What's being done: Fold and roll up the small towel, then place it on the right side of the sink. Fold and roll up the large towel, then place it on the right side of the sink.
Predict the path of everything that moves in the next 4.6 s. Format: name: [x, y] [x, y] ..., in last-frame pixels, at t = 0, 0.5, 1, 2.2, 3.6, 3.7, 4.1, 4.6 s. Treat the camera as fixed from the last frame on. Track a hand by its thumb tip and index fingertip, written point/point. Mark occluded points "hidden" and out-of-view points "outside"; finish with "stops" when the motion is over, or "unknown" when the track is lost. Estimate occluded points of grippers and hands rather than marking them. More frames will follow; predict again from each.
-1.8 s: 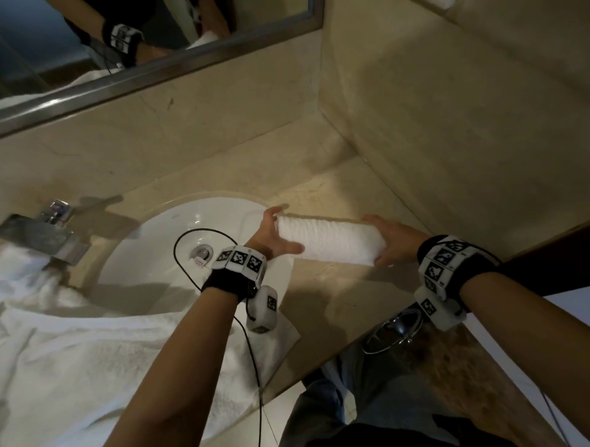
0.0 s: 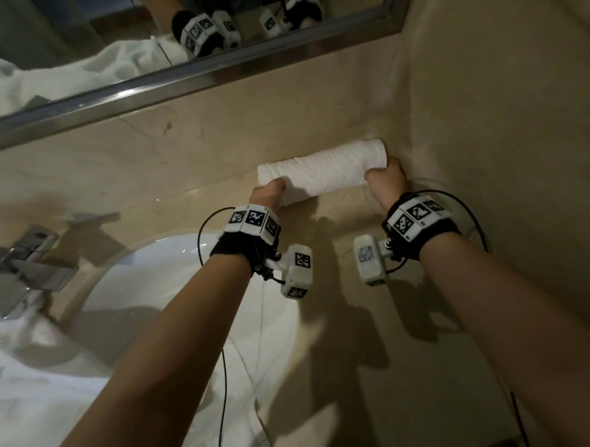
white towel with red flower logo: [41, 355] [41, 355] [41, 355] outside [159, 375] [153, 367] [166, 331] [138, 260]
left hand: [284, 182]/[275, 190] [275, 200]/[271, 203] [236, 245]/[244, 247] outside/[85, 402] outside/[11, 339] outside outside outside

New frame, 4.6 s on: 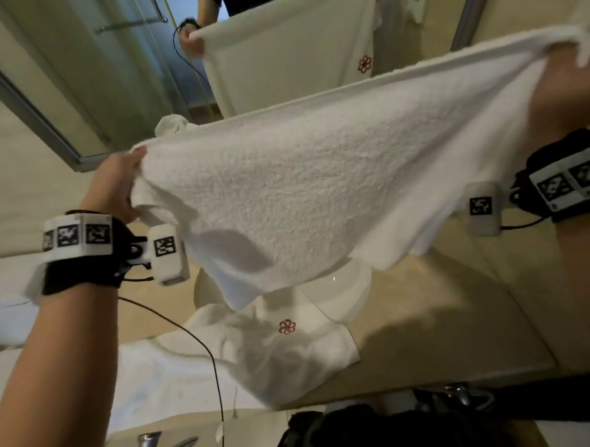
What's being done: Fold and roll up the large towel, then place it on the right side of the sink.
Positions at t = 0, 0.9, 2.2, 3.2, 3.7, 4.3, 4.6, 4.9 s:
white towel with red flower logo: [323, 180] [343, 235] hidden [375, 315] [369, 300] [381, 305] [391, 340] [382, 361]
left hand: [146, 151]/[157, 155] [220, 207]/[220, 198] unknown
right hand: outside/[545, 35] [431, 168]/[439, 170] unknown

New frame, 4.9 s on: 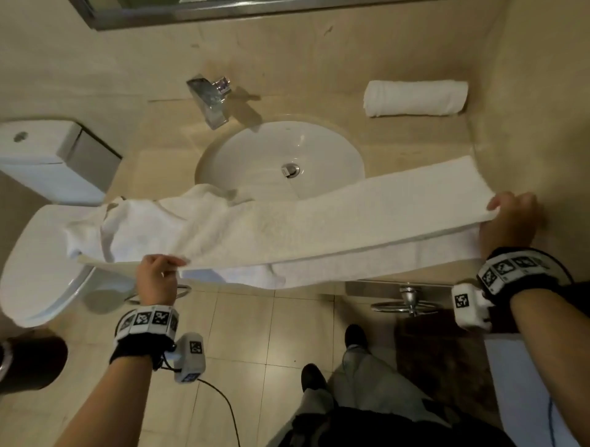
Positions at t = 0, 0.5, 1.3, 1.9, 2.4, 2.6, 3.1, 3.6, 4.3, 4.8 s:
white towel with red flower logo: [332, 230] [332, 232] [341, 220] [299, 219] [286, 218] [278, 216] [273, 213] [287, 224] [284, 233] [255, 232]
left hand: [169, 277]/[179, 265] [172, 275]/[188, 267] [211, 226]/[200, 222] [192, 219]/[199, 208] [166, 204]/[175, 206] [175, 202]/[181, 214] [181, 195]/[180, 199] [169, 222]/[171, 219] [180, 265]/[172, 264] [164, 264]/[162, 263]
right hand: [502, 223]/[494, 213] [482, 249]/[489, 233] [234, 200]/[222, 187] [201, 223]/[210, 214] [206, 220]/[210, 223] [201, 221]/[197, 221] [203, 214]/[198, 216] [204, 263]/[200, 249] [220, 274]/[196, 253] [152, 246]/[172, 246]

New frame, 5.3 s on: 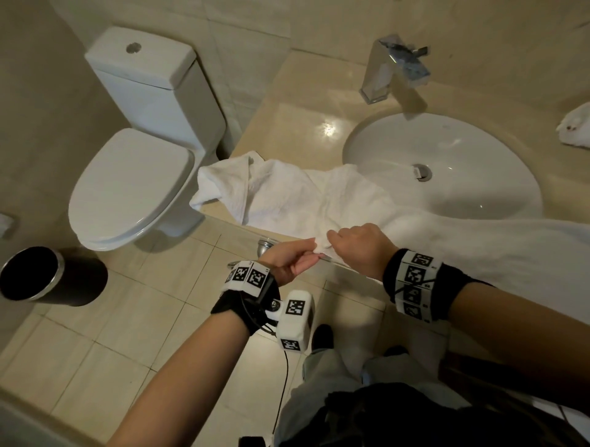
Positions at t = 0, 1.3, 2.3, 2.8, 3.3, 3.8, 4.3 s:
white towel with red flower logo: [489, 258] [490, 265] [479, 266] [500, 268] [509, 281] [502, 277] [510, 271]
left hand: [315, 245]/[318, 246] [316, 252]/[318, 250] [299, 252]/[301, 255] [377, 263]/[384, 275] [396, 274]/[406, 284] [416, 279]/[400, 278] [524, 283]/[540, 287]
right hand: [339, 245]/[348, 249] [335, 259]/[326, 222] [522, 314]/[516, 286] [561, 334]/[552, 318] [587, 382]/[579, 343] outside outside

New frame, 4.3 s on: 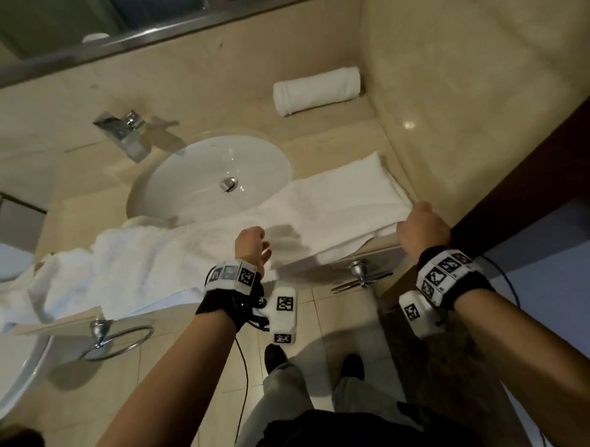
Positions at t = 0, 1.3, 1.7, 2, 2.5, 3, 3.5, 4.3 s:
white towel with red flower logo: [263, 230] [268, 238] [267, 234] [268, 233] [265, 235] [273, 223] [275, 229] [281, 238]
left hand: [261, 236]/[265, 234] [374, 194]/[378, 199] [391, 175]/[414, 176] [378, 193]/[375, 195] [365, 172]/[363, 174] [380, 143]/[396, 150] [394, 149]/[416, 148] [403, 156]/[408, 145]
right hand: [408, 220]/[418, 215] [397, 215]/[392, 201] [412, 217]/[407, 182] [408, 205]/[393, 178] [394, 215]/[393, 195] [393, 225]/[390, 218] [392, 226]/[393, 227] [405, 241]/[410, 229]

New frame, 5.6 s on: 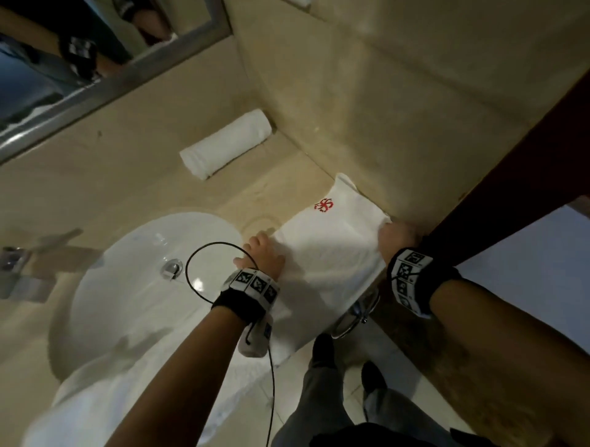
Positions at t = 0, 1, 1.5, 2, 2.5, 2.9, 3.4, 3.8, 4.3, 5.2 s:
white towel with red flower logo: [235, 336] [259, 324] [233, 344] [226, 354] [229, 346] [226, 352] [210, 371] [181, 398] [172, 394] [159, 413]
left hand: [279, 256]/[263, 241] outside outside outside outside outside outside outside outside outside
right hand: [391, 234]/[390, 235] [260, 327]/[249, 311] [181, 440]/[170, 418] outside/[210, 441] [214, 387]/[203, 386] [158, 429]/[143, 417] outside outside outside outside

